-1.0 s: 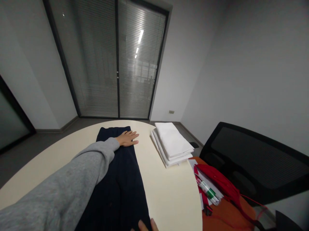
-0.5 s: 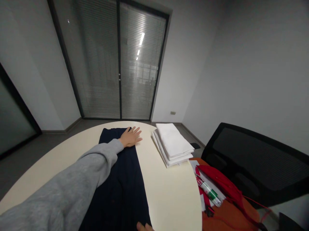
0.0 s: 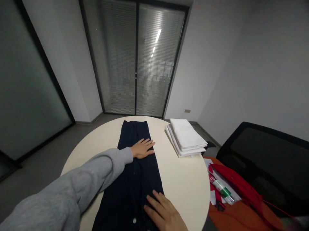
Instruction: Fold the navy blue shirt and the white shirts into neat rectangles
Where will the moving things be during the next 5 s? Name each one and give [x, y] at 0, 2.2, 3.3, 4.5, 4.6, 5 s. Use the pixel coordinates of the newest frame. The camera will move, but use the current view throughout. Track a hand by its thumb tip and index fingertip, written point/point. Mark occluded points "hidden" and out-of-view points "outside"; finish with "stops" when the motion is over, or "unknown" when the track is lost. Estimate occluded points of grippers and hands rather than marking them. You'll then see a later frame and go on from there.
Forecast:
navy blue shirt: [134, 178] [134, 178] [134, 178] [136, 174] [136, 175] [136, 192]
left hand: [154, 151]/[156, 143] [139, 126]/[137, 121] outside outside/[109, 212] outside/[105, 211] outside
right hand: [149, 223]/[142, 210] [147, 215]/[143, 204] outside outside/[150, 222] outside/[155, 214] outside

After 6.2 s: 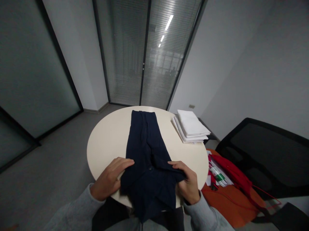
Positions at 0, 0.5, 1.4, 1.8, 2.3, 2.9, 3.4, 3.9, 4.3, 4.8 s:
navy blue shirt: [148, 163] [148, 156] [148, 134] [146, 160] [145, 161] [145, 167] [145, 173] [144, 156] stops
left hand: [123, 171]/[135, 165] [122, 160]/[130, 156] [134, 145]/[140, 140] [124, 198]/[132, 198] [143, 216]/[151, 184] [118, 205]/[137, 182] [123, 202]/[135, 194] [132, 171]/[131, 162] [131, 168]/[127, 150] [132, 165]/[124, 148]
right hand: [176, 172]/[173, 169] [178, 167]/[174, 159] [179, 150]/[173, 143] [174, 199]/[166, 199] [163, 212]/[155, 192] [175, 209]/[163, 182] [171, 206]/[160, 193] [165, 172]/[161, 170] [162, 168]/[165, 156] [162, 166]/[162, 162]

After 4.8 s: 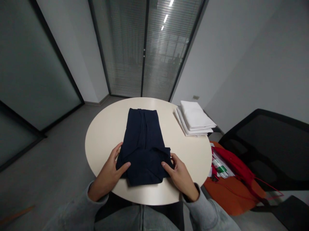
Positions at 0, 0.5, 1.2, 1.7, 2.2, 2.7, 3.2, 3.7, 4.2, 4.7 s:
navy blue shirt: [144, 149] [144, 144] [144, 143] [143, 143] [143, 143] [143, 139] [142, 147] [143, 144] [143, 139] [144, 141]
left hand: [130, 160]/[122, 142] [130, 152]/[124, 136] [129, 154]/[131, 143] [130, 174]/[140, 160] [124, 171]/[139, 155] [124, 162]/[137, 152] [126, 147]/[129, 140] [129, 148]/[126, 134] [141, 168]/[146, 150] [132, 166]/[144, 151]
right hand: [163, 161]/[163, 156] [164, 156]/[164, 155] [162, 162]/[159, 148] [152, 182]/[149, 158] [157, 179]/[151, 156] [167, 161]/[156, 150] [163, 148]/[164, 140] [163, 146]/[163, 139] [147, 162]/[145, 145] [144, 172]/[145, 147]

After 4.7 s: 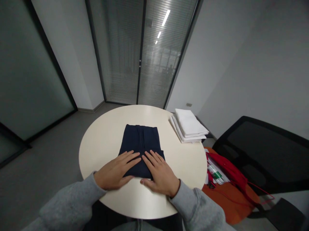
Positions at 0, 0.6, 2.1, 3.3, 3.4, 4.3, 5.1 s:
navy blue shirt: [141, 150] [137, 154] [135, 150] [142, 163] [142, 165] [142, 178] [141, 164]
left hand: [130, 176]/[141, 159] [126, 161]/[139, 160] [119, 149]/[116, 142] [119, 160]/[127, 150] [120, 158]/[123, 147] unknown
right hand: [142, 183]/[142, 156] [160, 169]/[147, 159] [153, 147]/[157, 138] [156, 170]/[156, 153] [154, 173]/[155, 151] outside/[156, 223] [164, 178]/[155, 173]

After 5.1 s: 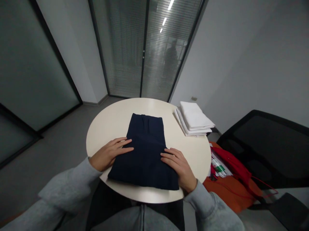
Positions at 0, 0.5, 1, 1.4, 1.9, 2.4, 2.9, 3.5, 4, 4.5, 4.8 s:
left hand: [120, 156]/[133, 153] [135, 143]/[135, 135] [134, 149]/[139, 137] [139, 143]/[138, 144] [138, 141]/[139, 139] [135, 146]/[133, 137] [134, 147]/[131, 127] [130, 151]/[136, 141] [137, 142]/[137, 138] [135, 149]/[139, 142] [135, 143]/[139, 139]
right hand: [168, 168]/[159, 163] [160, 150]/[160, 139] [161, 149]/[159, 145] [159, 145]/[157, 140] [160, 144]/[159, 139] [164, 152]/[167, 151] [168, 156]/[168, 139] [167, 152]/[165, 145] [168, 147]/[169, 142] [156, 154]/[152, 142] [153, 153]/[150, 142]

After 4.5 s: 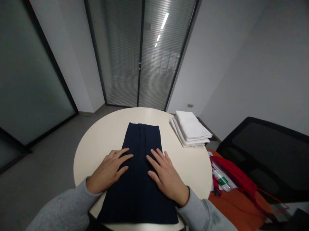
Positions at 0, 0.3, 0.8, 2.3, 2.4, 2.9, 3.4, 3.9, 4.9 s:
navy blue shirt: [140, 175] [140, 175] [141, 173] [142, 181] [142, 180] [141, 180] [141, 182] stops
left hand: [128, 167]/[133, 157] [128, 160]/[133, 154] unknown
right hand: [151, 172]/[146, 157] [148, 171]/[145, 157] [155, 137]/[159, 136] [166, 148]/[162, 149] [167, 148]/[163, 148] [163, 176]/[164, 166] [159, 170]/[160, 162] [159, 168]/[163, 168] [161, 173]/[157, 167]

